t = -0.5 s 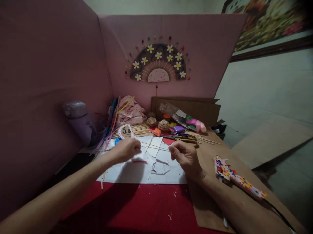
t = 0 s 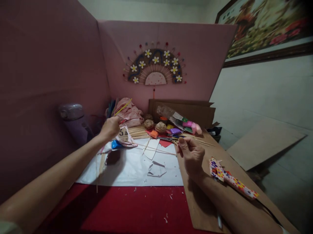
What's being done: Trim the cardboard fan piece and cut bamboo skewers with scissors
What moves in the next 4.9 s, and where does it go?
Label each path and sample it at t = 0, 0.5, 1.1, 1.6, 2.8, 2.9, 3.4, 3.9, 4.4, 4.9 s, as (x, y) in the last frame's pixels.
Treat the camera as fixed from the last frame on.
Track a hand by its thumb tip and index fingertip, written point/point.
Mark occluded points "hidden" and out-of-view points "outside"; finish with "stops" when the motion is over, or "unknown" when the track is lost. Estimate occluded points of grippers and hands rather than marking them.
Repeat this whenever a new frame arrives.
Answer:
ball of twine: (149, 124) (149, 124) (149, 124) (149, 124) (149, 124) (149, 124) (149, 122) (147, 110) (148, 117) (148, 117)
left hand: (124, 126)/(124, 128) (174, 144)/(175, 150) (211, 173)/(204, 175) (195, 167)/(185, 168) (159, 141)/(158, 144) (149, 131)/(150, 134) (151, 125)/(149, 118) (148, 112)/(145, 107) (145, 111)/(144, 112) (142, 127)/(144, 128)
right hand: (180, 140)/(180, 147) (171, 165)/(160, 176) outside/(145, 227) (199, 221)/(151, 217) (181, 184)/(167, 178) (170, 171)/(170, 167) (172, 141)/(173, 155) (169, 140)/(171, 155) (168, 142)/(170, 156) (166, 143)/(169, 157)

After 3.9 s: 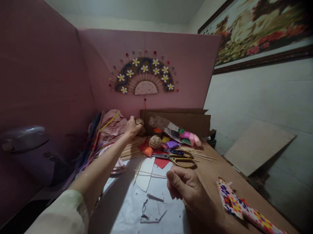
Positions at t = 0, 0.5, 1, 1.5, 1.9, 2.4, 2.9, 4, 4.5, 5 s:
ball of twine: (139, 124) (141, 131) stops
cardboard fan piece with pink trim: (112, 161) (112, 161) (112, 161) (112, 161) (112, 161) (112, 161) (112, 161) (106, 137) (163, 136) (168, 148)
bamboo skewer: hidden hidden hidden (145, 149) (142, 145) (136, 129) (167, 191) (192, 182) (202, 188) (201, 190)
left hand: (140, 125)/(136, 120) (137, 125)/(136, 124) (134, 144)/(136, 144) (143, 158)/(141, 156) (140, 153)/(138, 155) (138, 133)/(137, 134) (164, 184)/(166, 184) (109, 139)/(105, 137) (156, 131)/(158, 125) (164, 137)/(166, 134)
right hand: (167, 172)/(172, 192) (166, 172)/(171, 193) (164, 175)/(170, 195) (164, 176)/(170, 195) (164, 176)/(170, 195) (165, 174)/(170, 189) (168, 187)/(155, 179) (174, 190)/(164, 197) (174, 199)/(163, 204) (174, 199)/(163, 203)

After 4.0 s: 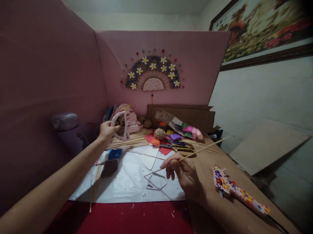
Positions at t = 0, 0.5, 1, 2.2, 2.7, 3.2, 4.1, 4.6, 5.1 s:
cardboard fan piece with pink trim: (120, 125) (166, 125) (171, 137) (166, 136) stops
bamboo skewer: (187, 157) (194, 161) (193, 163) (197, 161) (197, 162) (198, 162) (197, 162) (188, 144) (153, 138)
bundle of bamboo skewers: (134, 139) (134, 139) (134, 139) (134, 137) (134, 137) (133, 137) (135, 138) (132, 138) (124, 137)
left hand: (122, 127)/(118, 125) (161, 122)/(163, 117) (168, 129)/(170, 126) (130, 135)/(132, 135) (130, 137)/(131, 137) (127, 137)/(129, 137) (134, 135)/(137, 136) (127, 137)/(130, 136) (119, 136)/(122, 137)
right hand: (173, 161)/(165, 166) (172, 167)/(164, 171) (172, 167)/(164, 171) (173, 166)/(165, 170) (172, 167)/(164, 171) (173, 167)/(165, 171) (173, 166)/(164, 171) (179, 144)/(172, 156) (144, 130)/(143, 132)

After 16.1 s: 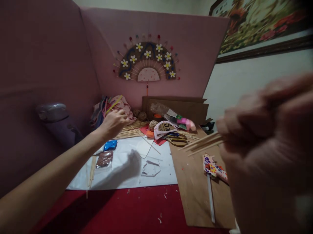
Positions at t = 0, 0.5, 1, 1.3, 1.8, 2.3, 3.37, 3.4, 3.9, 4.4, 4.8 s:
bundle of bamboo skewers: hidden (147, 119) (144, 129) (125, 128) (110, 127) (108, 129) (98, 127) (97, 127) (116, 133) (115, 131) (114, 130)
bamboo skewer: (142, 136) (124, 130) (137, 119) hidden hidden hidden hidden hidden hidden hidden hidden
white paper semicircle: (144, 148) (144, 148) (144, 148) (144, 148) (144, 148) (144, 148) (138, 148) (138, 148) (132, 140) (125, 129) (125, 129)
left hand: (126, 123)/(130, 126) (126, 124)/(126, 129) (128, 126)/(133, 115) (136, 125)/(136, 137) (121, 131)/(122, 143) (118, 132)/(121, 146) (110, 129)/(113, 142) (111, 130)/(114, 143) (121, 138)/(124, 150) unknown

